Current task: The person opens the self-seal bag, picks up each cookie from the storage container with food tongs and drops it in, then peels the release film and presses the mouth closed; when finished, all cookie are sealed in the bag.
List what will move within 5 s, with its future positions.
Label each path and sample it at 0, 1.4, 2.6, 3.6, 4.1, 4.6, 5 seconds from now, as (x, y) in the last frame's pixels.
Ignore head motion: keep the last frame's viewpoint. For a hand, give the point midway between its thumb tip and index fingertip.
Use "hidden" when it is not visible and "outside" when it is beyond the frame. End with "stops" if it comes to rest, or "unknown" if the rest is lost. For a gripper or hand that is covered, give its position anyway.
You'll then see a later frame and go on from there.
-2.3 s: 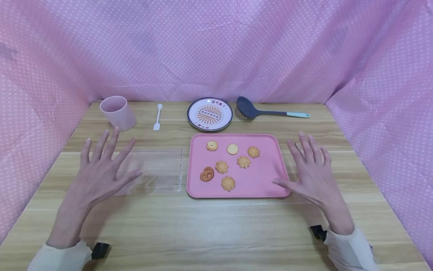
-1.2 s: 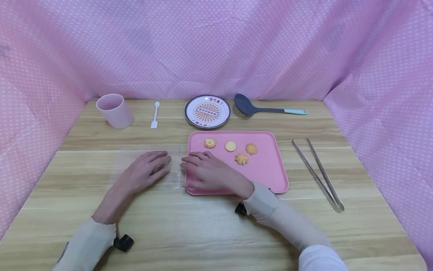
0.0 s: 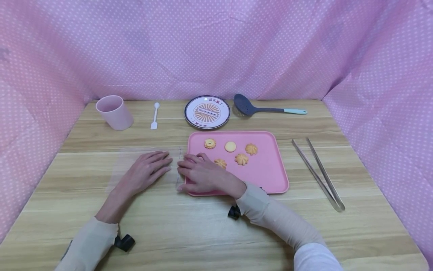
metal food tongs: (321, 178) (321, 178) (321, 178) (321, 175) (319, 170) (313, 165) (300, 161)
left hand: (167, 166) (157, 160) stops
right hand: (174, 180) (173, 178) (292, 155) (318, 168) (320, 166) (313, 164) (299, 162)

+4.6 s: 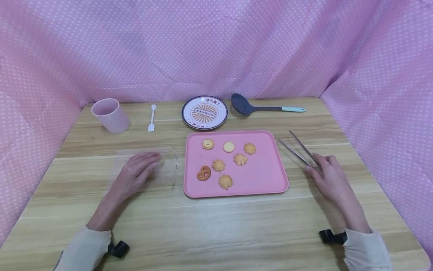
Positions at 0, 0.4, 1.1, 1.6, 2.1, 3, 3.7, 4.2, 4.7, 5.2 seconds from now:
metal food tongs: (312, 163) (298, 160) (285, 164) (283, 164) (283, 164) (278, 162) (253, 162) (232, 164) (216, 165) (205, 168)
golden swirl cookie: (250, 149) (250, 149) (250, 149) (250, 149) (250, 149) (243, 149) (215, 154) (194, 160) (178, 163) (166, 166)
right hand: (312, 162) (298, 161) (286, 163) (282, 165) (283, 165) (277, 164) (251, 165) (229, 167) (213, 169) (202, 169)

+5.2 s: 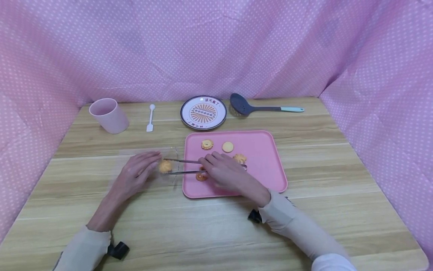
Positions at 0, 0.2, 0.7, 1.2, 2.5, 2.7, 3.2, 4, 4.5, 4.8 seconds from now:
metal food tongs: (204, 168) (200, 168) (192, 168) (195, 167) (249, 157) (257, 157) (263, 160) (262, 159) stops
golden swirl cookie: (165, 166) (162, 167) (156, 169) hidden (154, 172) stops
right hand: (200, 169) (195, 171) (186, 169) (191, 169) (243, 159) (252, 159) (259, 160) stops

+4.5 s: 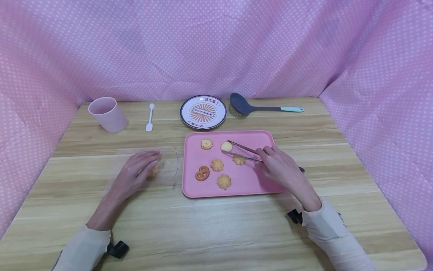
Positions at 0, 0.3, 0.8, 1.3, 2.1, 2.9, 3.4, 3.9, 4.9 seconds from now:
metal food tongs: (261, 157) (260, 157) (255, 158) (244, 159) (218, 165) (201, 165) (192, 167) (193, 167) (226, 160)
pale plain round cookie: (227, 147) (225, 146) (219, 147) (206, 150) (180, 161) (161, 164) hidden hidden hidden
right hand: (259, 161) (257, 160) (250, 160) (239, 161) (213, 168) (194, 168) (185, 169) (187, 169) (221, 163)

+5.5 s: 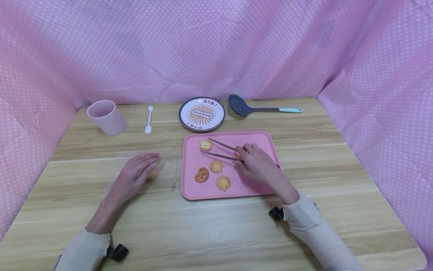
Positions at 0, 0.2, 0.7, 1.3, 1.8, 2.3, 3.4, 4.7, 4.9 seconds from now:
metal food tongs: (242, 156) (242, 156) (240, 156) (240, 155) (237, 157) (222, 165) (194, 168) (222, 166) (231, 167)
ring-shaped cookie: (206, 145) (206, 145) (205, 145) (206, 146) (199, 149) (183, 160) (158, 166) hidden hidden
right hand: (235, 158) (235, 158) (234, 159) (234, 158) (230, 160) (217, 168) (186, 169) (215, 169) (226, 168)

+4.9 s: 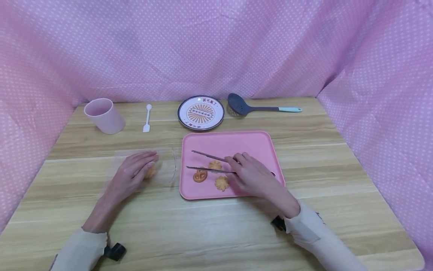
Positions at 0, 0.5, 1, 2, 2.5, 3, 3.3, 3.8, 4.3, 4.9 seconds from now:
metal food tongs: (230, 167) (259, 168) (273, 172) (274, 174) (272, 172) (256, 169) (242, 167) (223, 168) (206, 168) (194, 169)
golden flower-shaped cookie: (237, 159) (237, 159) (237, 159) (237, 159) (233, 158) (215, 157) (202, 159) (182, 163) (166, 165) (155, 166)
right hand: (225, 168) (254, 169) (270, 174) (271, 177) (268, 174) (250, 170) (236, 169) (216, 170) (200, 171) (186, 172)

